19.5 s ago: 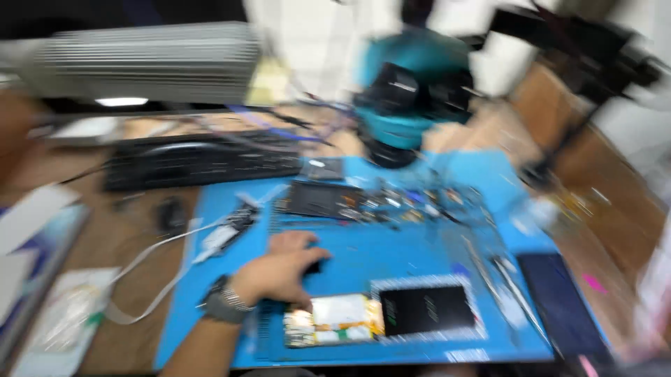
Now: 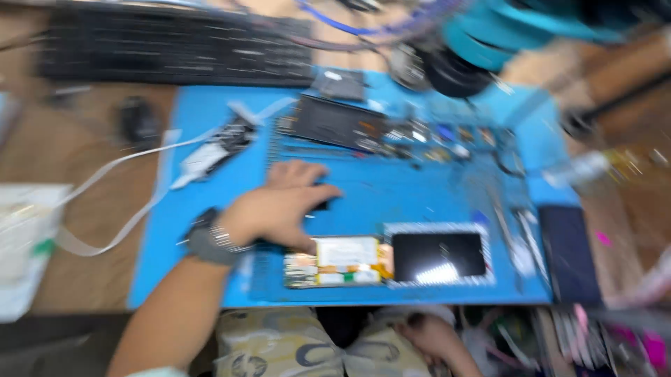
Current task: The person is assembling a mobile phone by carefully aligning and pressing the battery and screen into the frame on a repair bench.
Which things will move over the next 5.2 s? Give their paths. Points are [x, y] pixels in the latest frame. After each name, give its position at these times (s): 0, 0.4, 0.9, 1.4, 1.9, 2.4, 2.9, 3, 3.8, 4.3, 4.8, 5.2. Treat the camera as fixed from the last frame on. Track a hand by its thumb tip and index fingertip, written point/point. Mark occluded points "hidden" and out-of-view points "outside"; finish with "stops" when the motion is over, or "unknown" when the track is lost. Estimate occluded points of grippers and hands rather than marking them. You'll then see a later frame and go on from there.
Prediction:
right hand: [396, 323]/[416, 342] [397, 330]/[421, 360] [398, 333]/[421, 361] [399, 334]/[420, 357] [399, 334]/[422, 363] [395, 333]/[420, 361] [395, 332]/[417, 364] [394, 331]/[416, 364] [397, 333]/[421, 361] [397, 333]/[421, 362] [479, 332]/[479, 328] [437, 302]/[439, 233]

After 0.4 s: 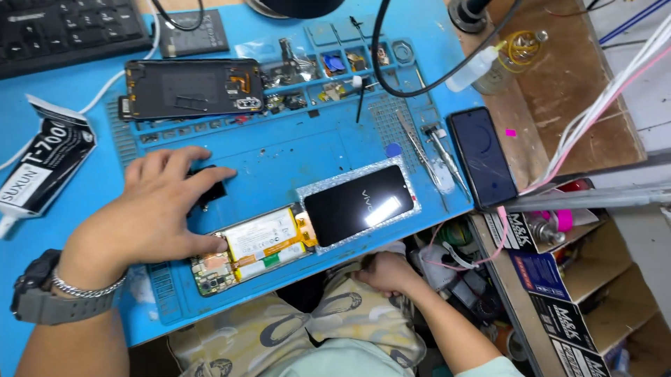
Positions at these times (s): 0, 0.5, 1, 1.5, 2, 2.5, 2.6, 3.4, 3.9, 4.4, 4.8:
right hand: [351, 273]/[379, 289] [352, 276]/[380, 290] [353, 276]/[378, 287] [352, 277]/[380, 293] [348, 278]/[377, 293] [347, 278]/[376, 297] [347, 277]/[375, 296] [352, 276]/[380, 291] [350, 277]/[379, 292] [401, 269]/[402, 262] [364, 247]/[340, 178]

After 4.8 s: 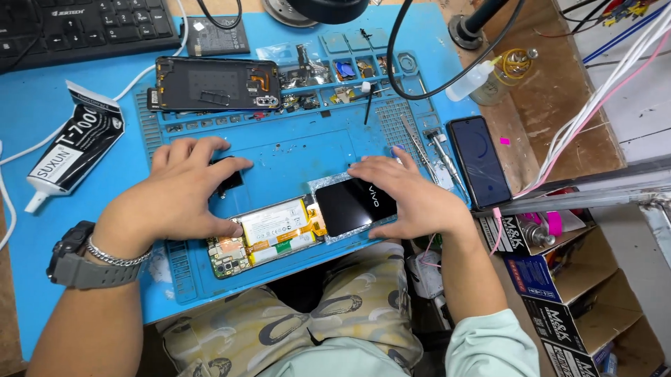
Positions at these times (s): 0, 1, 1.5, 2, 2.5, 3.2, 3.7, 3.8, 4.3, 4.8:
black vivo phone screen: [366, 201] [365, 192] [362, 197] [366, 195] [361, 198] [365, 197] [371, 186] [371, 189] [362, 195] [365, 191]
right hand: [371, 236]/[352, 171] [323, 278]/[325, 203] [353, 232]/[370, 170] [306, 273]/[315, 197] [341, 222]/[373, 166] [322, 237]/[343, 175] [356, 202]/[387, 159] [363, 201]/[393, 160] [328, 237]/[351, 178] [308, 269]/[326, 193]

